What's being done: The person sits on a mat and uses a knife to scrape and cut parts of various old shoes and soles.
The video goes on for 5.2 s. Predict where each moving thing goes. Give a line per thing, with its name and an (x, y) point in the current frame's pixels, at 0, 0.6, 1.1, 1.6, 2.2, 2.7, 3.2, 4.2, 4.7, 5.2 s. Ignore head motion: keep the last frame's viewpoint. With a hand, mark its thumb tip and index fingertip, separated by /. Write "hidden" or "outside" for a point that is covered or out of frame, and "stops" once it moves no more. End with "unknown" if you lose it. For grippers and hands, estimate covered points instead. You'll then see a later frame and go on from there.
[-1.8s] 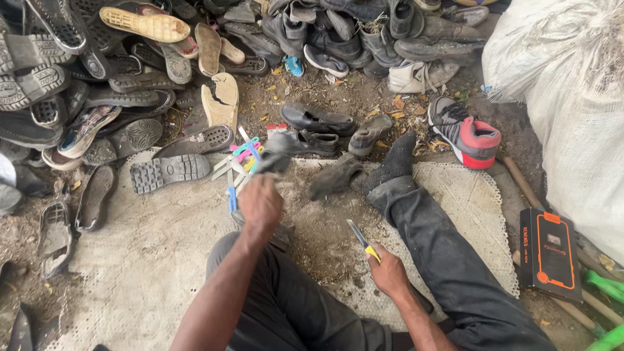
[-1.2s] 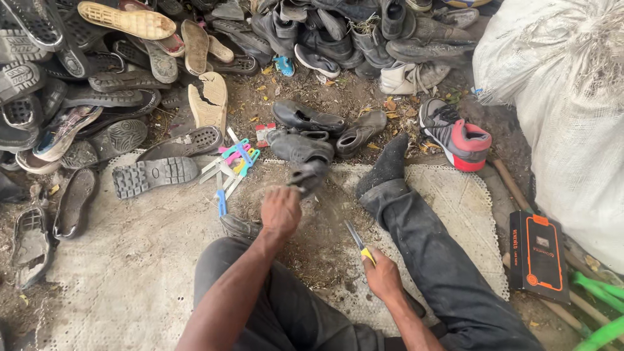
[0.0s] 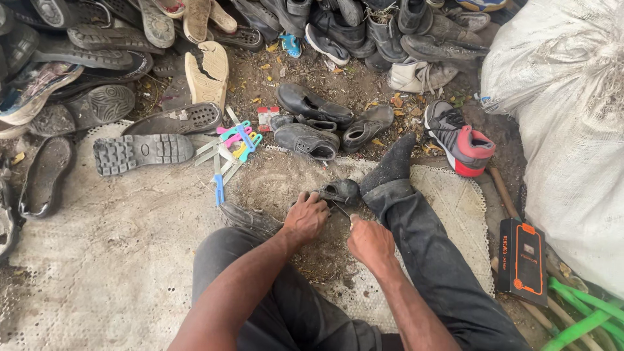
yellow-handled knife: (346, 214) (341, 216) (341, 233) (336, 221) (340, 228) (344, 226) (347, 225) (348, 220) (347, 216) (343, 227)
small black shoe with dark sole: (334, 194) (334, 195) (335, 200) (333, 196) (336, 192) (339, 193) (340, 189) (345, 188) stops
left hand: (322, 220)/(321, 218) (322, 219)/(322, 218) (322, 219)/(320, 220) (331, 222)/(322, 222) (328, 207)/(323, 208) (336, 212)/(327, 210) (333, 214)/(329, 215) (336, 213)/(328, 218) stops
right hand: (356, 233)/(356, 222) (354, 236)/(351, 222) (348, 255)/(349, 238) (343, 238)/(343, 223) (347, 252)/(348, 231) (348, 236)/(350, 225) (357, 241)/(357, 222) (358, 240)/(359, 222) (348, 219)/(345, 216) (351, 244)/(345, 233)

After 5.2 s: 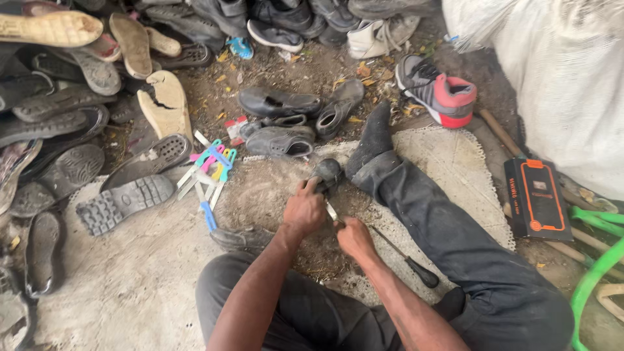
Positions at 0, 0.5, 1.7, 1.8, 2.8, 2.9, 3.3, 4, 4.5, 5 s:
yellow-handled knife: (334, 216) (327, 233) (324, 226) (330, 225) (352, 232) (352, 234) (363, 263) (343, 252) (342, 252) (352, 252)
small black shoe with dark sole: (325, 177) (323, 176) (319, 174) (316, 173) (329, 220) (329, 221) (332, 224) (333, 225) (337, 221) (346, 211)
left hand: (321, 203)/(315, 210) (325, 199)/(319, 202) (323, 194)/(318, 194) (326, 192)/(319, 194) (333, 183)/(328, 172) (333, 184)/(329, 173) (337, 186)/(332, 176) (335, 184)/(329, 174) (332, 181)/(326, 167) (324, 177)/(314, 170)
right hand: (346, 231)/(338, 222) (329, 239)/(328, 238) (324, 228)/(318, 229) (329, 227)/(325, 230) (350, 235)/(352, 236) (351, 239)/(353, 239) (365, 271)/(367, 272) (341, 256)/(347, 261) (338, 253)/(340, 260) (347, 258)/(351, 263)

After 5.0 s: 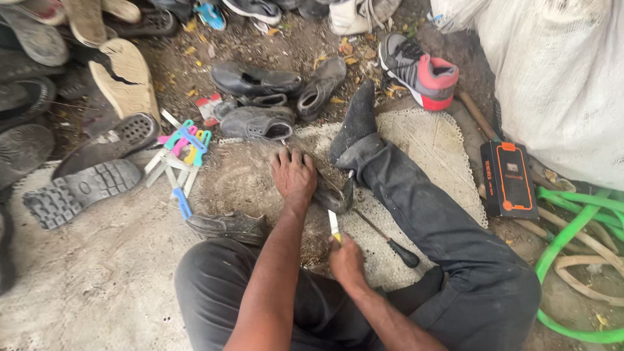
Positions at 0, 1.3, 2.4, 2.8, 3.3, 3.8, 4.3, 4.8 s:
yellow-handled knife: (335, 230) (331, 217) (326, 232) (333, 201) (330, 197) (331, 209) (327, 204) (321, 205)
small black shoe with dark sole: (329, 190) (311, 194) (315, 199) (304, 186) (309, 185) (306, 190) (303, 189) (299, 189)
left hand: (306, 156)/(296, 150) (300, 181)/(293, 188) (302, 181)/(296, 187) (313, 178)/(290, 183) (333, 169)/(311, 158) (330, 170)/(320, 155) (332, 168)/(321, 151) (329, 166)/(311, 153)
right hand: (330, 237)/(334, 241) (327, 223)/(331, 223) (325, 239)/(330, 238) (335, 208)/(339, 207) (331, 204)/(336, 207) (333, 214)/(335, 213) (330, 217)/(333, 215) (324, 217)/(328, 216)

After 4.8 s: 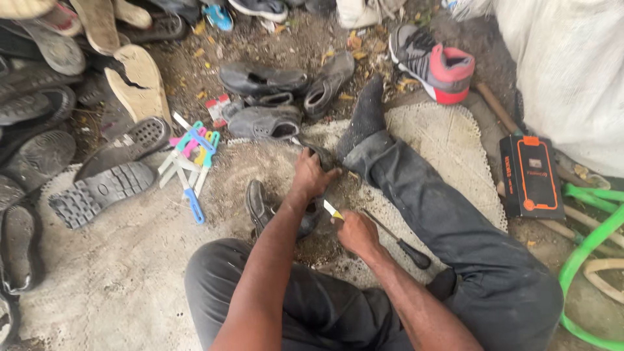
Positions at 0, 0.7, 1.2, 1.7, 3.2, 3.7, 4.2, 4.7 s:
yellow-handled knife: (333, 212) (335, 211) (329, 224) (333, 235) (353, 230) (356, 231) (353, 229) (342, 234)
left hand: (342, 172)/(325, 158) (341, 183)/(317, 169) (341, 179)/(319, 165) (340, 171)/(318, 167) (315, 185)/(288, 179) (347, 193)/(336, 178) (342, 185)/(336, 181) (340, 180)/(333, 179)
right hand: (337, 223)/(341, 222) (337, 218)/(339, 225) (327, 228)/(329, 235) (332, 237)/(331, 246) (351, 234)/(355, 234) (354, 236)/(361, 236) (350, 240)/(359, 242) (342, 243)/(348, 242)

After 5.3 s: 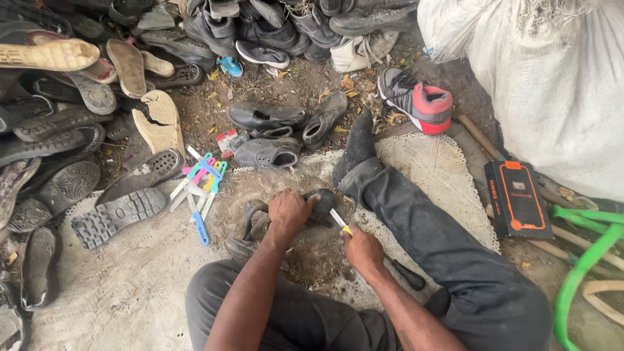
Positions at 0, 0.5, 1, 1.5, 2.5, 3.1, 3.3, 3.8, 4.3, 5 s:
yellow-handled knife: (342, 224) (336, 222) (327, 227) (320, 229) (357, 263) (351, 246) (347, 246) (344, 243) (343, 246) (338, 251)
small black shoe with dark sole: (304, 208) (293, 201) (290, 200) (289, 200) (298, 208) (305, 206) stops
black leather shoe upper: hidden hidden hidden hidden hidden (284, 160) (296, 171) (296, 171) (287, 175) hidden
left hand: (318, 197)/(297, 200) (332, 203)/(324, 187) (333, 203)/(325, 190) (334, 200)/(324, 188) (288, 209)/(288, 190) (270, 183)/(271, 186) (289, 186)/(287, 179) (296, 191)/(296, 194) (248, 192)/(248, 200) (216, 278)/(201, 268)
right hand: (343, 232)/(348, 235) (334, 227)/(340, 228) (326, 235)/(329, 241) (320, 241)/(319, 247) (362, 273)/(367, 271) (353, 254)/(359, 255) (349, 253)/(355, 254) (346, 252)/(353, 254) (346, 254)/(352, 255) (342, 260)/(348, 259)

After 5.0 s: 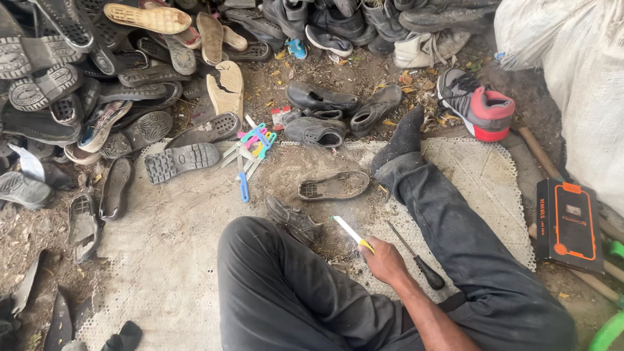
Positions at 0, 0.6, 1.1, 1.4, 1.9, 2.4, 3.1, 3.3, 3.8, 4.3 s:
yellow-handled knife: (358, 238) (372, 223) (363, 226) (369, 230) (368, 228) (366, 229) (363, 228) (348, 220) (327, 198) (334, 209)
small black shoe with dark sole: (333, 186) (329, 185) (250, 144) (202, 119) (121, 77) (162, 97) stops
dusty grey laced sneaker: (293, 220) (293, 220) (293, 220) (301, 217) (318, 184) (319, 173) (333, 185) stops
left hand: (243, 233)/(232, 222) (314, 203)/(314, 182) (249, 175)/(254, 149) (296, 225)/(293, 212) (299, 188)/(299, 172) (325, 202)/(312, 191) (322, 204)/(314, 185) (322, 203)/(317, 187) (313, 200)/(318, 198) (316, 199)/(317, 202)
right hand: (359, 246)/(366, 248) (373, 232)/(376, 229) (364, 234)/(365, 232) (369, 237)/(371, 232) (369, 237)/(371, 233) (368, 237)/(370, 235) (367, 237)/(370, 232) (354, 232)/(358, 227) (339, 216)/(343, 208) (342, 227)/(346, 221)

